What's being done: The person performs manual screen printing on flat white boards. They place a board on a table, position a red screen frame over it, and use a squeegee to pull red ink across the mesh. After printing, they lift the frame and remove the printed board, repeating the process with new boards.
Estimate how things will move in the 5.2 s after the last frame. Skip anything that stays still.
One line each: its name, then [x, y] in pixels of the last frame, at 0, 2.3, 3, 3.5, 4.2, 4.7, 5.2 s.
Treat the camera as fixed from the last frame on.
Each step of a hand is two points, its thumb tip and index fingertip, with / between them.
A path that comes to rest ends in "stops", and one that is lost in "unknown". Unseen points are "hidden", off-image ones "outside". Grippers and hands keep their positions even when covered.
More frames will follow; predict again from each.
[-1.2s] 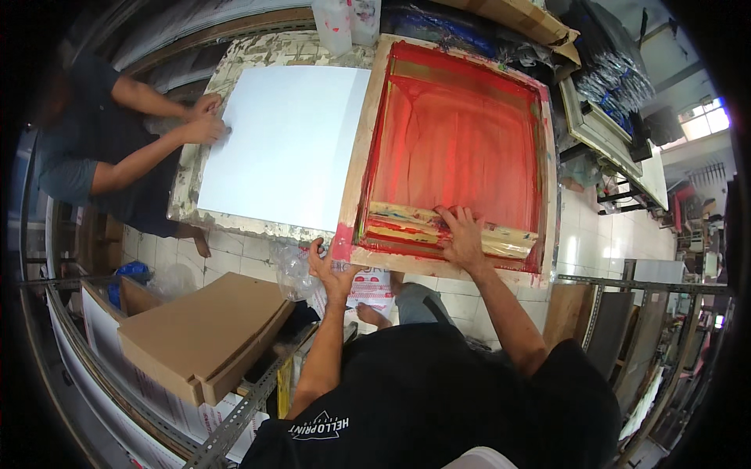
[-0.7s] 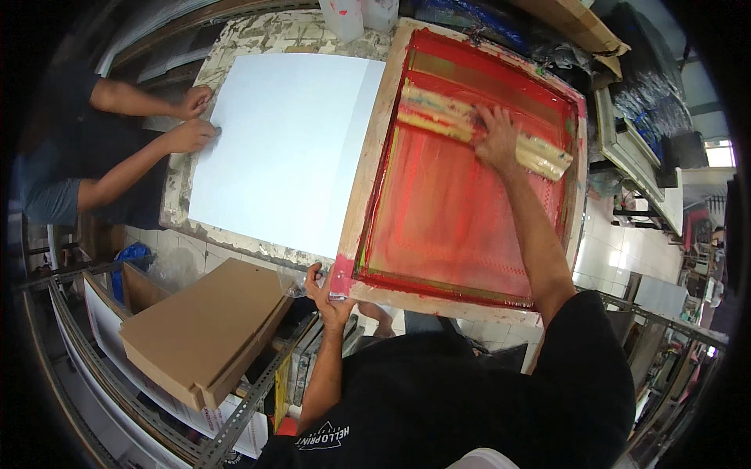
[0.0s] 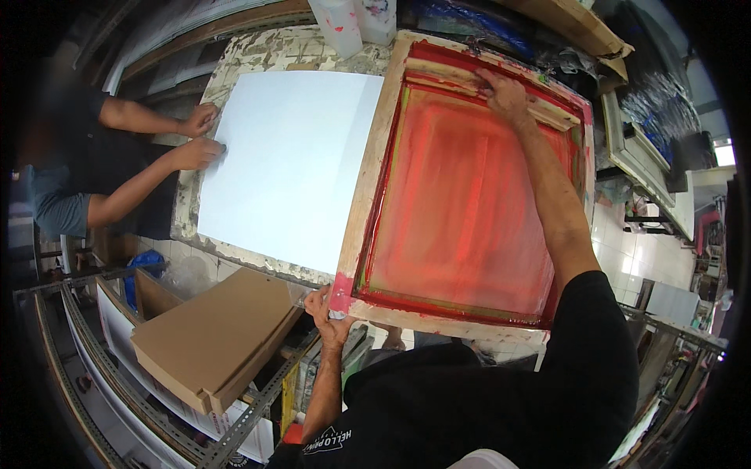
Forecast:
wooden screen frame with red mesh: [469, 193] hidden [497, 186] [472, 192] stops
ink-stained wooden squeegee: [490, 96] hidden [506, 297] [462, 284] [492, 113] [485, 173] [464, 275]
flat white board: hidden [384, 177] [293, 170] stops
left hand: [365, 310]/[338, 286] [293, 248]/[302, 243] [351, 307]/[283, 246] [363, 299]/[343, 274] [364, 309]/[341, 283] [364, 302]/[342, 274] [367, 302]/[343, 272]

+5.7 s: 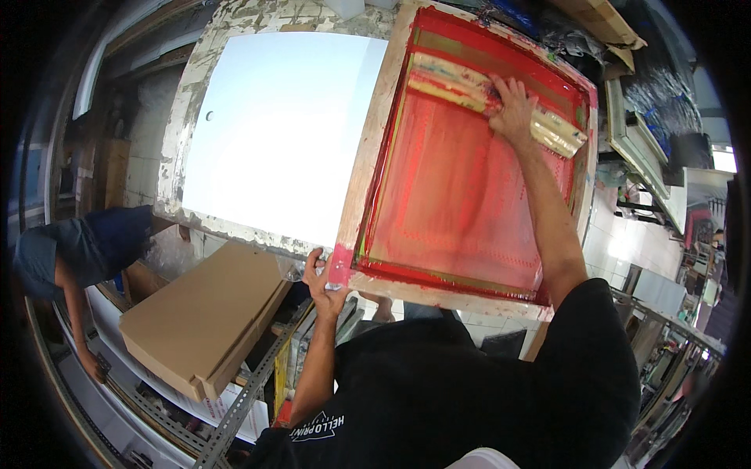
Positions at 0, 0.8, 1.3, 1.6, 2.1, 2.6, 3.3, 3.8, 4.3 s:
wooden screen frame with red mesh: [475, 166] [481, 165] [507, 168] [530, 115] [580, 51] [573, 52] [573, 50] [582, 52] [594, 57]
ink-stained wooden squeegee: [498, 103] [506, 101] [508, 292] [622, 267] hidden hidden hidden hidden hidden
flat white board: hidden hidden hidden hidden hidden hidden [545, 229] [418, 162] [401, 153]
left hand: [358, 282]/[335, 255] [355, 288]/[332, 261] [349, 280]/[321, 259] [308, 261]/[215, 205] [332, 303]/[321, 283] [345, 297]/[335, 269] [414, 334]/[420, 292] [314, 237]/[300, 228] [287, 226]/[294, 217]
right hand: [497, 112]/[492, 74] [495, 99]/[486, 75] [497, 297]/[505, 262] [595, 302]/[657, 239] unknown

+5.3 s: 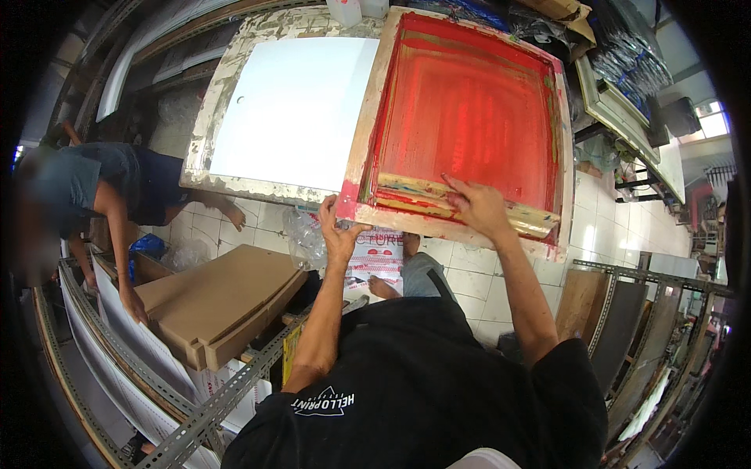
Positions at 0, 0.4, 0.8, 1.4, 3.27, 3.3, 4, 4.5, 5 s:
wooden screen frame with red mesh: [465, 129] [465, 129] [465, 129] [465, 129] [476, 116] [477, 115] [525, 17] [518, 19] [517, 14]
ink-stained wooden squeegee: [467, 205] [471, 154] [478, 68] [467, 172] [489, 145] [491, 155] hidden hidden hidden
left hand: [370, 227]/[347, 199] [372, 230]/[347, 202] [368, 239]/[344, 216] [373, 233]/[348, 205] [362, 215]/[337, 189] [362, 212]/[337, 186] [359, 247]/[351, 226] [341, 257]/[330, 235] [394, 270]/[394, 233]
right hand: [456, 208]/[450, 175] [468, 164]/[460, 131] [475, 74]/[468, 45] [464, 180]/[453, 140] [483, 150]/[473, 121] [485, 157]/[476, 126] outside outside unknown

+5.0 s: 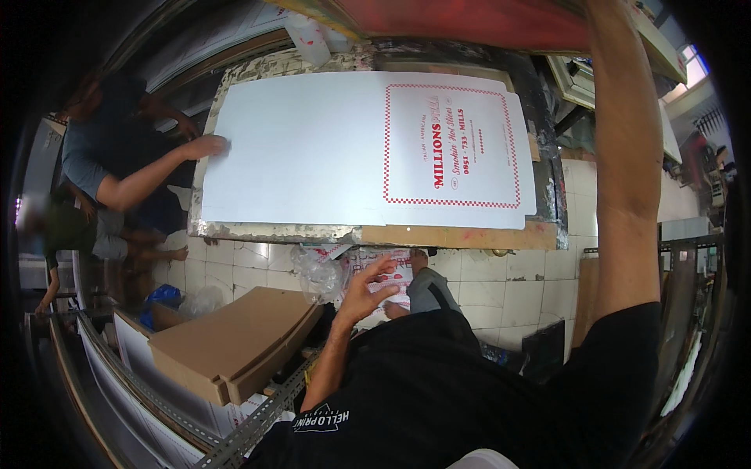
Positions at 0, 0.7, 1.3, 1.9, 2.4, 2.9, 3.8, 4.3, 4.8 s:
wooden screen frame with red mesh: [469, 19] [473, 16] [465, 19] [446, 100] [444, 141] [444, 141] [439, 144] [449, 127] [442, 22]
ink-stained wooden squeegee: hidden hidden hidden [456, 113] [451, 216] [449, 121] [442, 69] [462, 174] outside
flat white board: hidden [387, 148] [381, 149] [289, 152] stops
left hand: [395, 290]/[390, 255] [378, 246]/[365, 225] [293, 210]/[287, 225] [329, 195]/[284, 163] [368, 255]/[343, 231] [367, 259]/[343, 239] [362, 267]/[341, 247] [352, 241]/[333, 226] [329, 198]/[286, 163]
right hand: outside outside outside [464, 131]/[467, 87] [444, 225]/[432, 194] [450, 127]/[437, 100] [438, 67]/[425, 53] [460, 178]/[440, 149] [462, 25]/outside

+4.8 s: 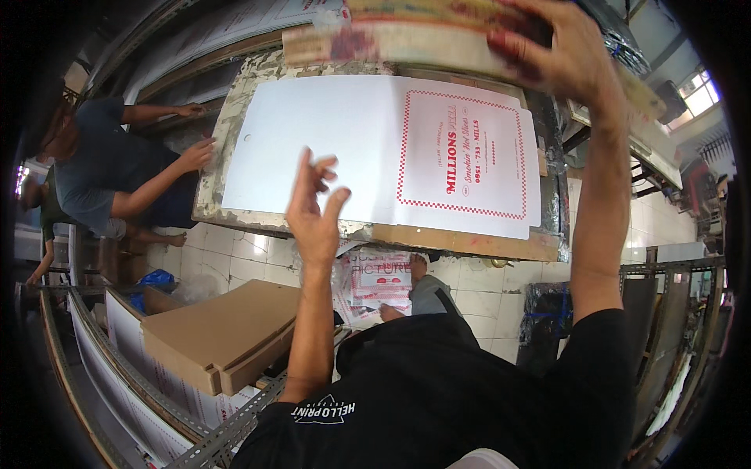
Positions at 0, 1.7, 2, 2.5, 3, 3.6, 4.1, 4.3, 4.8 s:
wooden screen frame with red mesh: [464, 35] [494, 29] [492, 33] [489, 36] [485, 40] [461, 139] [450, 146] stops
ink-stained wooden squeegee: [481, 14] hidden hidden hidden hidden [471, 180] [458, 216] [460, 177] [461, 85]
flat white board: hidden [385, 153] [387, 152] [381, 158] [385, 160] [302, 149] stops
left hand: [350, 192]/[309, 154] [285, 204]/[291, 207] [284, 211]/[291, 213] [224, 193]/[211, 203] [217, 185]/[209, 194] [374, 219]/[337, 188] [378, 255]/[353, 231] [379, 257]/[353, 232] [376, 265]/[350, 243]
right hand: [496, 42]/[504, 12] outside outside unknown

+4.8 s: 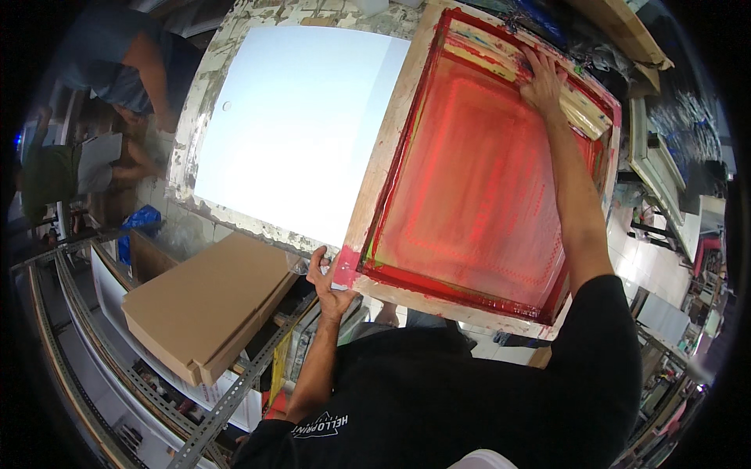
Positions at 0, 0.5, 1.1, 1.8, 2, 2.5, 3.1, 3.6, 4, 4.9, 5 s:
wooden screen frame with red mesh: [483, 174] [483, 174] [483, 174] [483, 174] [491, 173] [518, 176] [588, 36] [607, 58] [592, 40] [587, 49] [582, 47]
ink-stained wooden squeegee: [528, 84] [497, 211] [504, 180] [534, 57] [532, 70] [523, 252] hidden hidden hidden hidden hidden
flat white board: hidden hidden hidden hidden hidden hidden hidden [547, 259] [418, 160] [413, 154] [412, 167]
left hand: [367, 282]/[342, 253] [370, 271]/[348, 246] [370, 275]/[346, 246] [361, 284]/[338, 258] [360, 288]/[336, 264] [362, 287]/[334, 267] [365, 285]/[293, 214] [444, 337]/[451, 289] [411, 222]/[387, 178] [400, 191]/[373, 152] [400, 183]/[366, 136]
right hand: [525, 82]/[522, 46] [490, 217]/[492, 173] [499, 185]/[501, 151] [526, 52]/[519, 31] [525, 66]/[516, 43] [518, 254]/[517, 216] unknown

